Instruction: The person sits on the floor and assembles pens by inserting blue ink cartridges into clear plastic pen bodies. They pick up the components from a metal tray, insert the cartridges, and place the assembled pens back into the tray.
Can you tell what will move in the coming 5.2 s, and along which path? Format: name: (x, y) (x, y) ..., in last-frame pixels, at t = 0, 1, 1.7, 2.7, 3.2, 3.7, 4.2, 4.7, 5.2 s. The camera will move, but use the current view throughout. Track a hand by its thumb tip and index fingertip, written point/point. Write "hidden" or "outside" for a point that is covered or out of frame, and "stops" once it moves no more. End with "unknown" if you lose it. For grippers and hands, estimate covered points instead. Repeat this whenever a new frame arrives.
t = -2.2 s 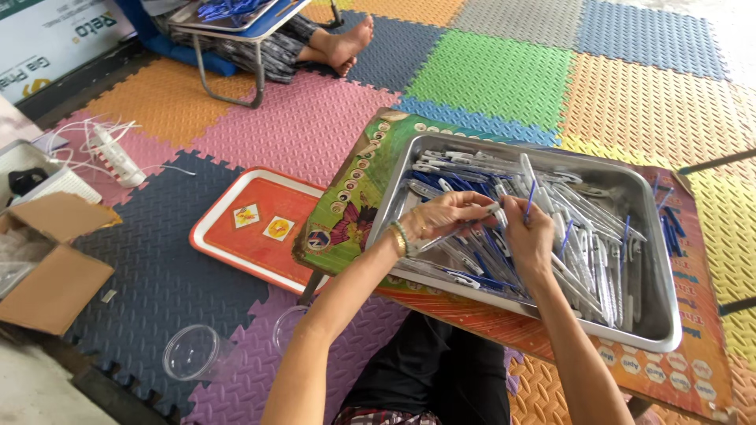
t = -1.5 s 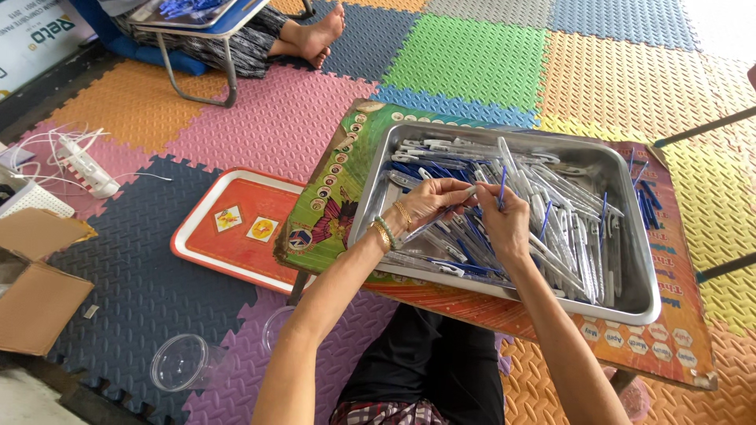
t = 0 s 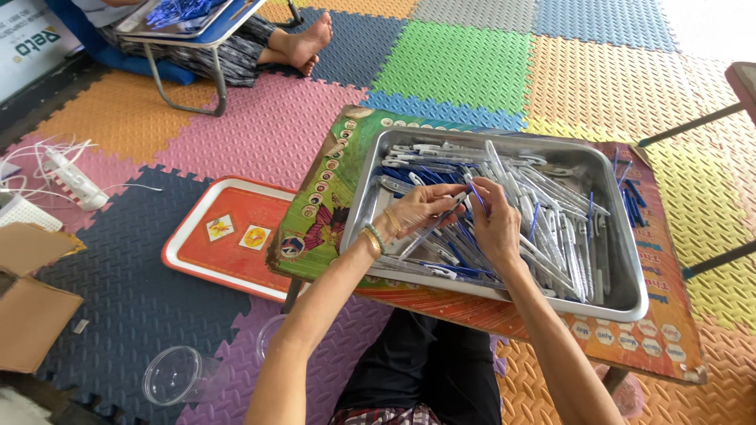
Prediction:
clear pen with white clip: (431, 229) (443, 226) (436, 226) (432, 225) (439, 219) (436, 212) (431, 219) (437, 214) (438, 227)
thin blue ink cartridge: (478, 197) (506, 177) (487, 186) (506, 181) (464, 197) (510, 184) (505, 185) (499, 179) (485, 189)
right hand: (472, 198)/(475, 178) (480, 179)/(479, 182) (473, 189)/(477, 183) (476, 189)/(485, 185) (474, 202)/(471, 184) (478, 187)/(490, 183) (474, 191)/(484, 183) (475, 193)/(483, 180) (473, 192)/(475, 182)

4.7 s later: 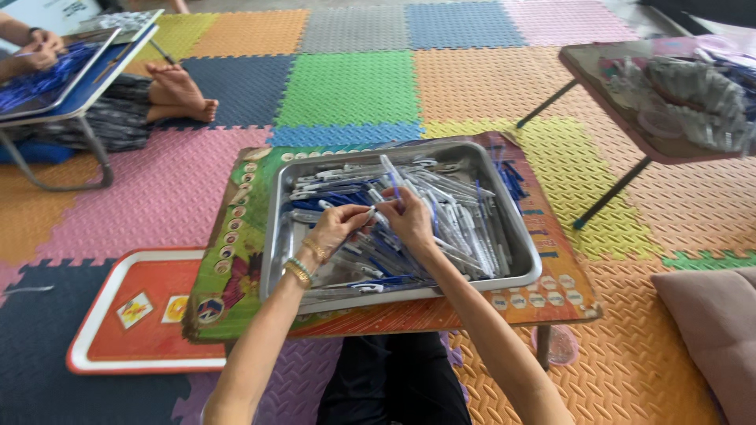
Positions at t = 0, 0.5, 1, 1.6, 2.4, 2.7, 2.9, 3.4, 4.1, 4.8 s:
clear pen with white clip: (348, 235) (348, 248) (347, 246) (344, 237) (307, 225) (318, 232) (302, 215) hidden hidden (246, 268)
thin blue ink cartridge: (395, 189) (384, 201) (395, 192) (394, 187) (351, 239) (347, 246) (345, 251) (348, 257) (353, 259) (363, 253)
left hand: (370, 216)/(372, 208) (373, 220)/(373, 207) (371, 214)/(371, 200) (361, 206)/(358, 193) (328, 198)/(326, 190) (332, 229)/(329, 219) (313, 205)/(308, 198) (263, 231)/(261, 225) (263, 220)/(265, 210) (345, 246)/(351, 244)
right hand: (378, 207)/(382, 193) (374, 206)/(373, 197) (379, 198)/(379, 188) (382, 195)/(374, 201) (361, 254)/(362, 243) (373, 237)/(369, 232) (355, 254)/(361, 250) (361, 271)/(363, 259) (363, 275)/(363, 260) (379, 266)/(377, 253)

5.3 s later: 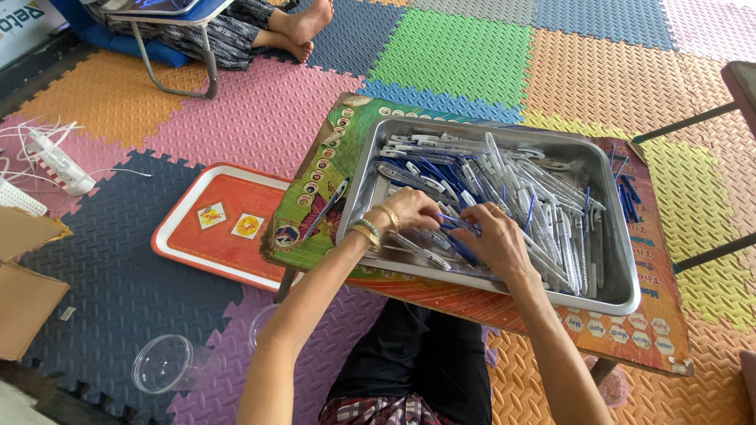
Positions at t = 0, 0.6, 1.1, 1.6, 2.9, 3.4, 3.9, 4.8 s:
clear pen with white clip: hidden hidden hidden (442, 252) (423, 212) (435, 208) (400, 156) (434, 179)
thin blue ink cartridge: (458, 222) (443, 235) (446, 230) (456, 220) (458, 211) (462, 205) (454, 215) (450, 212)
thin blue ink cartridge: hidden hidden hidden hidden (430, 168) (438, 163) (393, 127) (434, 159)
left hand: (440, 227)/(443, 223) (432, 227)/(434, 224) (433, 263)/(437, 254) (435, 257)/(438, 250) (443, 188)/(438, 177) (456, 185)/(449, 170) (416, 145)/(404, 132) (443, 157)/(436, 129)
right hand: (453, 233)/(461, 215) (457, 248)/(450, 245) (457, 241)/(456, 230) (463, 231)/(463, 215) (453, 232)/(450, 224) (440, 229)/(451, 219) (447, 232)/(448, 223) (447, 231)/(448, 220)

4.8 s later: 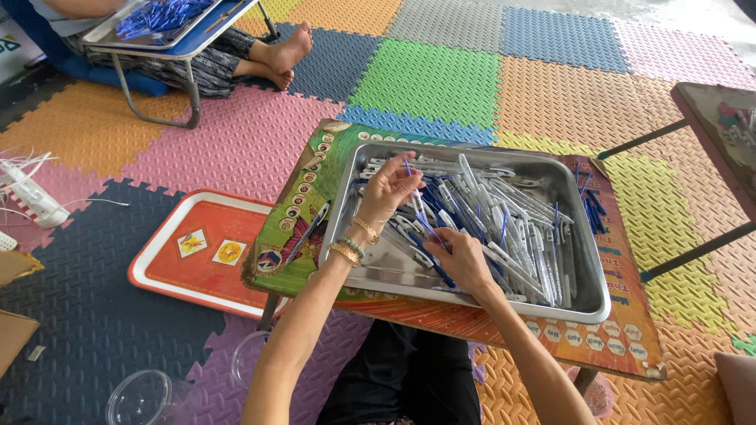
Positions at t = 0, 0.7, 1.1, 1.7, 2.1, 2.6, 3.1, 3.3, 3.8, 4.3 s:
clear pen with white clip: (412, 198) (398, 195) (387, 191) (396, 203) (403, 218) (410, 224) (415, 227) stops
thin blue ink cartridge: (430, 229) (437, 230) (427, 227) (424, 244) (473, 196) (487, 193) (482, 187) (487, 181) (487, 173) (480, 176)
thin blue ink cartridge: (411, 179) (399, 209) hidden hidden hidden hidden hidden hidden hidden hidden
left hand: (419, 177)/(412, 152) (401, 168)/(404, 160) (402, 170)/(405, 166) (415, 182)/(417, 176) (428, 198)/(436, 190) (436, 212)/(446, 205) (438, 217)/(448, 208) (436, 213)/(447, 205) (435, 209)/(445, 204) (433, 210)/(445, 199)
right hand: (428, 248)/(429, 237) (428, 238)/(426, 234) (428, 241)/(433, 242) (434, 252)/(436, 243) (460, 210)/(461, 207) (467, 203)/(467, 199) (464, 200)/(472, 189) (469, 192)/(467, 185) (470, 182)/(469, 180) (465, 184)/(464, 182)

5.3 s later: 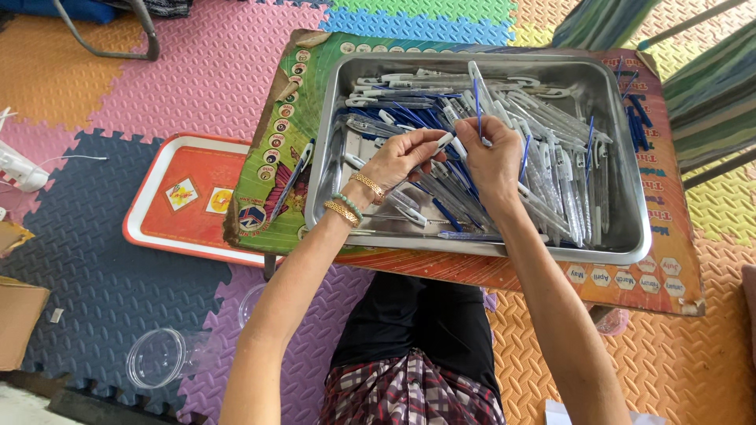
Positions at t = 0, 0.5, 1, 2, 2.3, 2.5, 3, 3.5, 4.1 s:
clear pen with white clip: (417, 166) (416, 164) (419, 158) (394, 159) (303, 153) (283, 195) stops
clear pen with white clip: hidden hidden hidden hidden hidden hidden (389, 173) (370, 143) hidden
thin blue ink cartridge: (478, 111) (467, 116) (459, 119) (469, 109) hidden hidden hidden hidden hidden
left hand: (437, 144)/(448, 134) (435, 143)/(443, 133) (433, 140)/(441, 128) (425, 134)/(430, 118) (323, 100)/(329, 94) (384, 137)/(387, 138) (405, 177)/(407, 166) (392, 142)/(395, 115) (309, 149)/(310, 138)
right hand: (458, 120)/(464, 121) (451, 131)/(452, 132) (446, 133)/(447, 125) (473, 125)/(468, 120) (439, 155)/(439, 147) (428, 165)/(431, 155) (422, 183)/(426, 177) (419, 182)/(423, 176) (409, 180)/(413, 172)

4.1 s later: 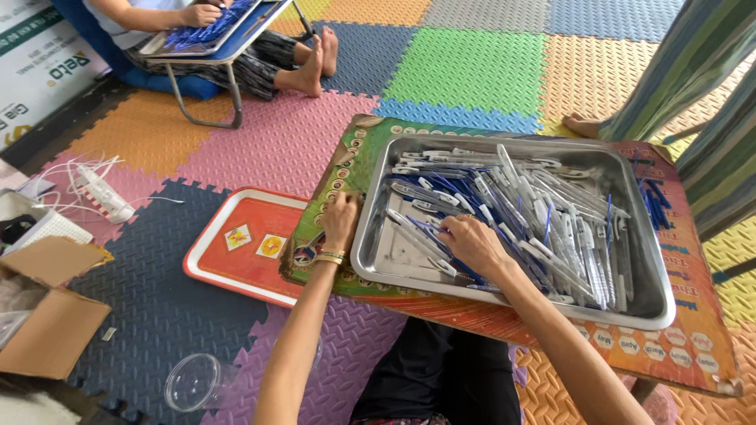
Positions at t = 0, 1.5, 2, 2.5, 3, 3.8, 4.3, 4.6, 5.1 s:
clear pen with white clip: hidden hidden (424, 205) (413, 193) (407, 185) (424, 201) (428, 202) (427, 197) (431, 192)
left hand: (354, 205)/(356, 197) (424, 224)/(428, 218) (429, 206)/(435, 203) (429, 196)/(433, 183) (422, 181)/(424, 171) (441, 183)/(436, 182) (445, 188)/(440, 187) (444, 191)/(442, 186) (446, 195)/(449, 191)
right hand: (439, 235)/(442, 229) (443, 242)/(450, 241) (442, 239)/(441, 230) (443, 235)/(439, 229) (442, 242)/(442, 234) (467, 189)/(479, 186) stops

